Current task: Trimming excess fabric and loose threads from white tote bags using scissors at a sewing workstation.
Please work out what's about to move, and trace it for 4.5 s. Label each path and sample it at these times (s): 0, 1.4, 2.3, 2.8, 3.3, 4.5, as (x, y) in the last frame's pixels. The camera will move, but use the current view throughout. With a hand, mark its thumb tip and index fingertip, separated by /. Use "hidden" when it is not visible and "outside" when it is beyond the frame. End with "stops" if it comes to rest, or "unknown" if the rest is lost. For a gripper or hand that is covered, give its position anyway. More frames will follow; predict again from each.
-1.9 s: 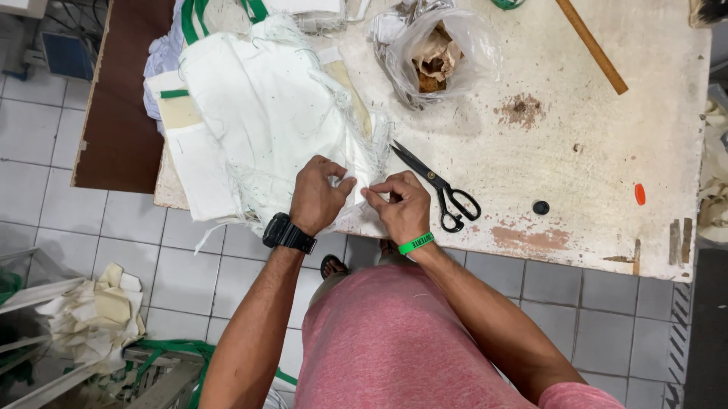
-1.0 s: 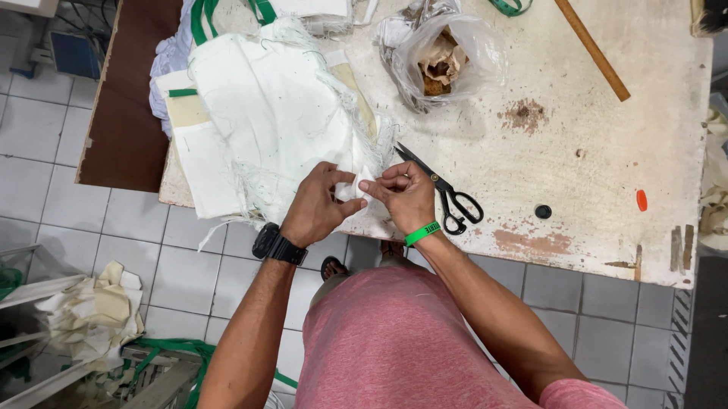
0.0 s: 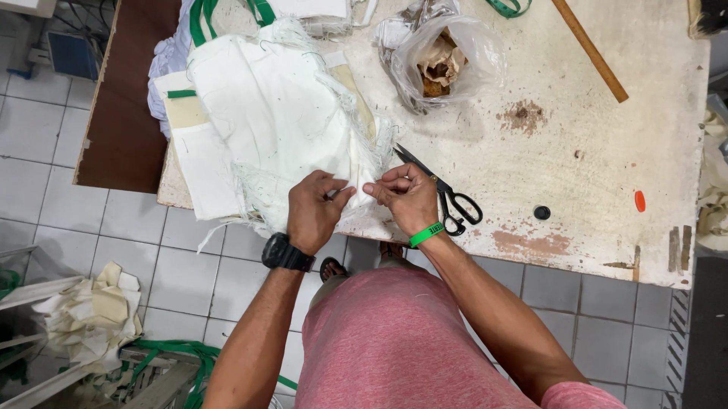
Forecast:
left hand: (353, 188)/(347, 181) (358, 194)/(344, 166) (351, 190)/(352, 185) (351, 191)/(351, 186) (367, 199)/(358, 189) (360, 207)/(356, 207)
right hand: (365, 186)/(384, 179) (363, 187)/(380, 179) (375, 200)/(377, 195) (378, 199)/(380, 197) (369, 181)/(372, 183) (388, 205)/(388, 200)

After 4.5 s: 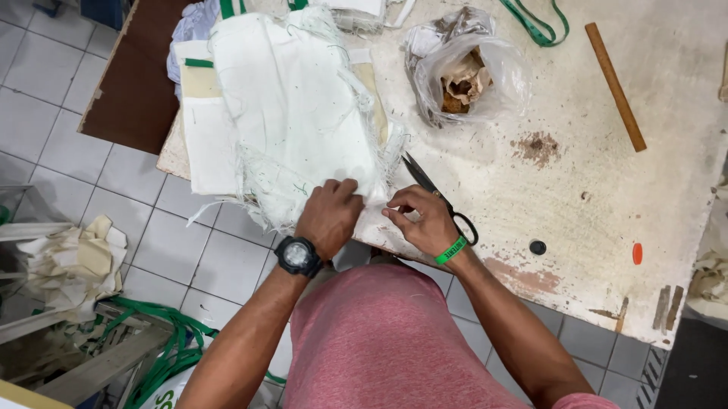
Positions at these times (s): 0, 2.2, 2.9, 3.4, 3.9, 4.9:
stack of white fabric panels: (296, 111) outside outside outside outside outside
left hand: (359, 208)/(354, 207) outside outside outside outside outside
right hand: (387, 211)/(388, 207) (125, 229)/(90, 190) (75, 240)/(79, 224) outside outside outside

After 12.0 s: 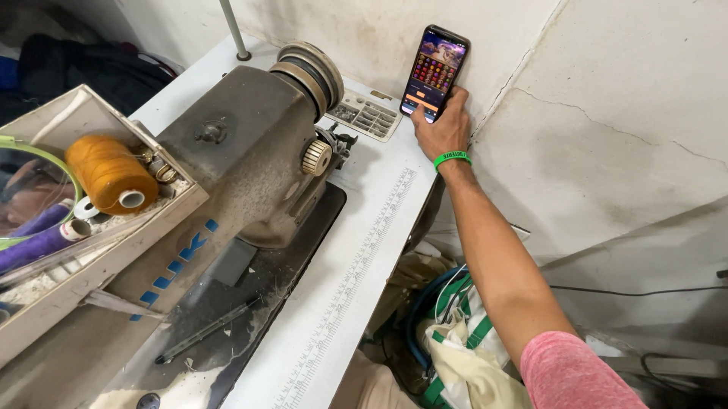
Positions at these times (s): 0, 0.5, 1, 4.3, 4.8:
black smartphone: (433, 74) (432, 79) hidden (431, 94) (431, 94)
right hand: (418, 104)/(446, 90) (426, 105)/(448, 94) (453, 211)/(438, 190) unknown

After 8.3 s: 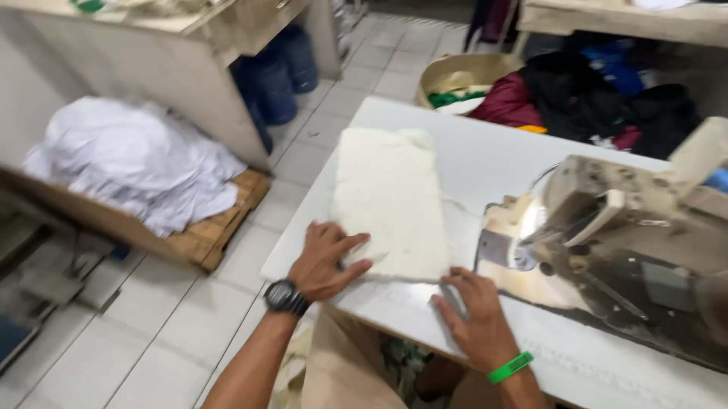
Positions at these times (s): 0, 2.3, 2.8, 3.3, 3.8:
stack of white fabric panels: (389, 204) hidden hidden (404, 221) (404, 221)
black scissors: hidden outside outside outside (191, 32)
right hand: (436, 300)/(443, 279) (297, 20)/(307, 26) outside outside/(259, 5) (182, 78)/(165, 87)

